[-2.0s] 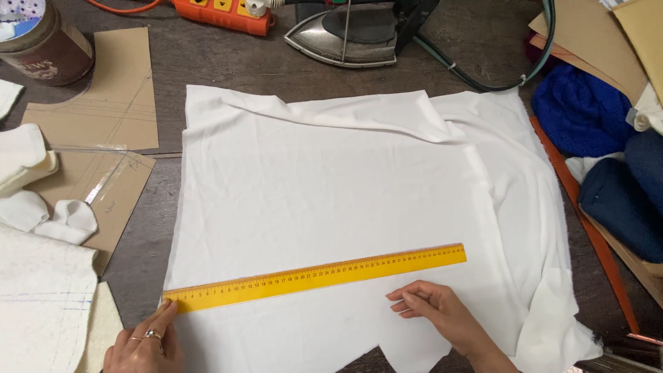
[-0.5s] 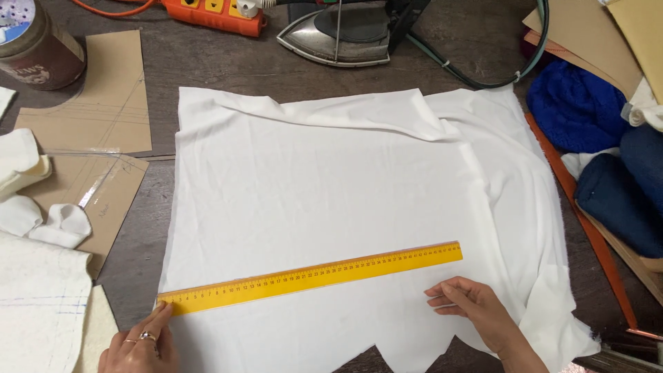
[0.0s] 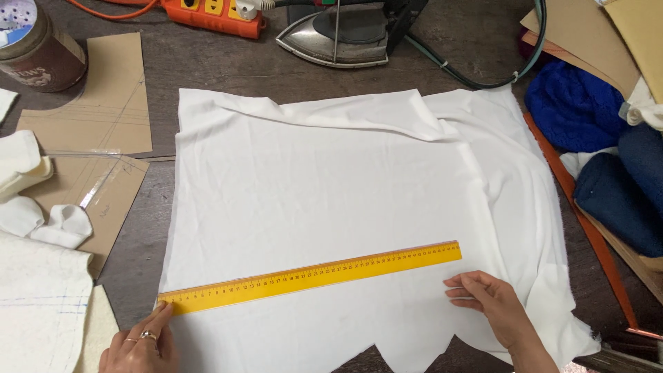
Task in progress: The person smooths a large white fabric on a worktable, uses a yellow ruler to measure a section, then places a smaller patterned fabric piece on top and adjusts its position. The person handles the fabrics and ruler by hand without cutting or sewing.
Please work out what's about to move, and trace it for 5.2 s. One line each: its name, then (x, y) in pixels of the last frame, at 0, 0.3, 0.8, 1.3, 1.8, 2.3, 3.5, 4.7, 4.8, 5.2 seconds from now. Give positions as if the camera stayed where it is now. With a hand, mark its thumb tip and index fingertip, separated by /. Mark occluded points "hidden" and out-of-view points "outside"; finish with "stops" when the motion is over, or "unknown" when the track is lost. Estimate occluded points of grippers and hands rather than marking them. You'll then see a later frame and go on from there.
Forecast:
yellow ruler: (312, 279) (312, 279) (312, 279) (312, 279) (312, 279) (312, 279) (313, 298) (288, 292) stops
left hand: (156, 320)/(167, 304) (155, 320)/(168, 304) (207, 335)/(193, 310) (275, 363)/(243, 330) (198, 367)/(153, 343) (142, 315)/(157, 307) (155, 303)/(149, 303) unknown
right hand: (463, 277)/(450, 283) (469, 278)/(457, 284) (456, 299)/(453, 278) (422, 308)/(435, 274) (439, 294)/(444, 264) (435, 269)/(425, 249) (434, 271)/(426, 251) (553, 321)/(546, 290) (561, 281)/(554, 252) (504, 158)/(499, 125)

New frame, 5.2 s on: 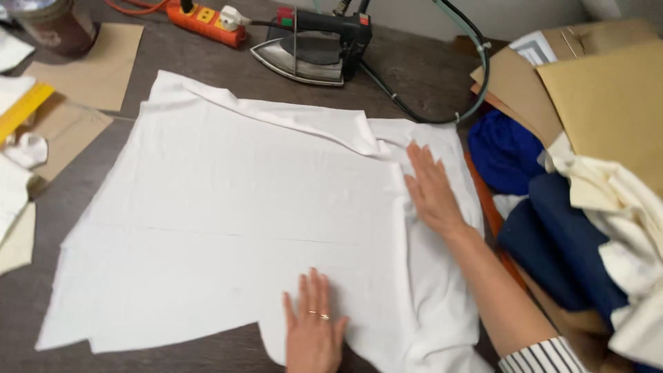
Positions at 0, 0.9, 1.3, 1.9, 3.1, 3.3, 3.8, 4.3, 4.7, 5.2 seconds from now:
yellow ruler: (19, 114) (19, 114) (19, 114) (19, 114) hidden hidden hidden outside outside hidden
cream fabric pattern piece with blue lines: (10, 197) (10, 197) (10, 197) (10, 197) outside outside outside (69, 277) (181, 259) (242, 249)
left hand: (345, 318)/(323, 279) (393, 312)/(371, 278) (397, 321)/(370, 284) outside unknown
right hand: (410, 179)/(412, 150) (370, 192)/(364, 167) (373, 186)/(367, 161) (243, 226)/(238, 222) outside/(0, 211) outside outside (100, 262)/(90, 242) (254, 244)/(254, 220) (322, 258)/(340, 217)

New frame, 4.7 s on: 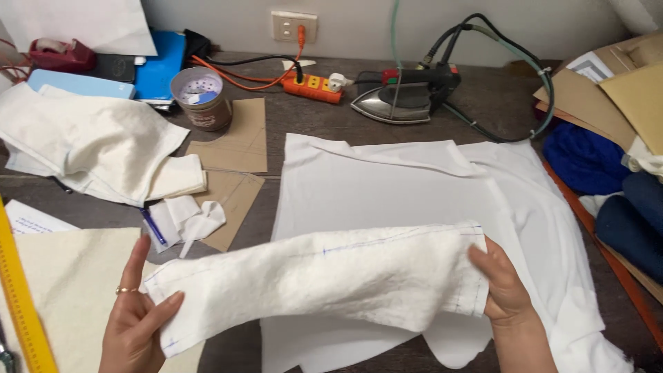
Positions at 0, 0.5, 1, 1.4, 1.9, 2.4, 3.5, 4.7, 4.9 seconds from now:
cream fabric pattern piece with blue lines: (326, 278) (379, 262) (386, 264) (379, 258) (391, 224) (389, 242) (383, 257) stops
left hand: (177, 297)/(151, 243) (279, 262)/(282, 218) (287, 256)/(274, 212) (270, 252)/(271, 226) (281, 218)/(279, 219) (294, 229)/(298, 198) (299, 272)/(293, 243) (299, 282)/(299, 278) (300, 282)/(300, 275)
right hand: (469, 247)/(450, 229) (501, 253)/(497, 220) (507, 243)/(498, 210) (522, 235)/(510, 202) (536, 219)/(532, 198) (513, 225)/(506, 205) (478, 256)/(469, 239) (487, 308)/(472, 307) (477, 310)/(462, 307)

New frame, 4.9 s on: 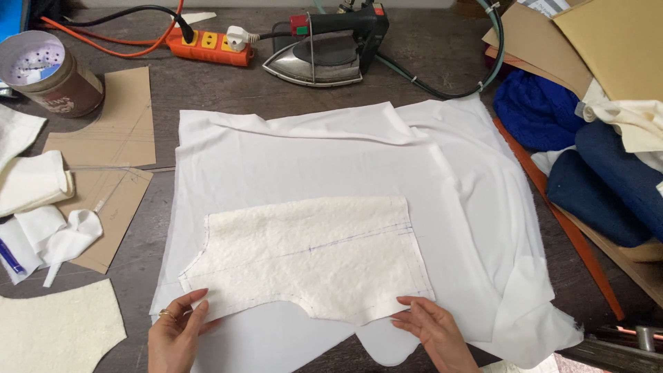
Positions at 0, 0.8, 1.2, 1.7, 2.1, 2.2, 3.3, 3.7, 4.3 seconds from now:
left hand: (204, 303)/(207, 293) (195, 298)/(198, 282) (204, 309)/(205, 296) (278, 329)/(283, 321) (294, 328)/(302, 322) (298, 327)/(306, 321) (172, 257)/(176, 257) (200, 211)/(196, 229) (214, 226)/(211, 230)
right hand: (414, 306)/(401, 301) (400, 322)/(385, 313) (412, 316)/(398, 316) (426, 271)/(426, 267) (421, 270)/(422, 266) (421, 269)/(422, 266) (421, 227)/(420, 227) (400, 204)/(404, 208) (397, 206)/(405, 193)

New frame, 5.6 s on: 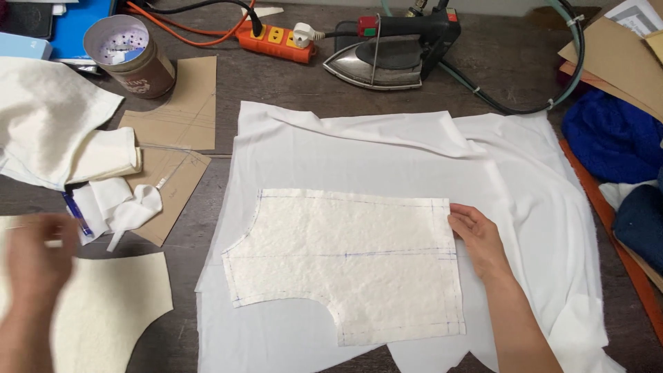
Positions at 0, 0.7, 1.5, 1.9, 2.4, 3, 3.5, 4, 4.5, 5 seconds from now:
left hand: (80, 223)/(81, 223) (142, 235)/(136, 240) (193, 235)/(187, 236) (45, 249)/(26, 231) (226, 245)/(226, 245) (249, 235)/(243, 235) (239, 242)/(257, 229) (217, 229)/(230, 229) (197, 267)/(201, 270) (186, 245)/(195, 242)
right hand: (449, 218)/(445, 208) (451, 217)/(446, 209) (450, 219)/(449, 209) (453, 220)/(446, 213) (457, 227)/(449, 223) (459, 234)/(454, 233) (450, 237)/(452, 237) (443, 235)/(446, 237) (447, 223)/(448, 235) (443, 222)/(446, 223)

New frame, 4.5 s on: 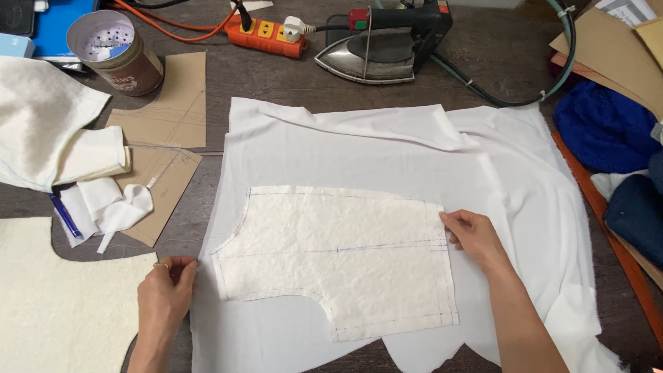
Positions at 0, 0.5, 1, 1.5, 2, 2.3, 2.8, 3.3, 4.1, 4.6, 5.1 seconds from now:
left hand: (190, 266)/(194, 269) (178, 244)/(188, 241) (172, 242)/(168, 244) (41, 261)/(34, 273) (195, 255)/(194, 253) (201, 264)/(201, 264) (204, 291)/(214, 300) (213, 290)/(219, 301) (311, 336)/(323, 316) (343, 346)/(340, 319) (345, 334)/(345, 317)
right hand: (440, 216)/(442, 228) (437, 215)/(440, 216) (436, 216)/(438, 217) (440, 211)/(439, 213) (437, 217)/(438, 218) (441, 221)/(443, 217) (459, 267)/(452, 276) (457, 276)/(455, 289) (440, 282)/(443, 262) (442, 264)/(432, 269) (464, 277)/(454, 287)

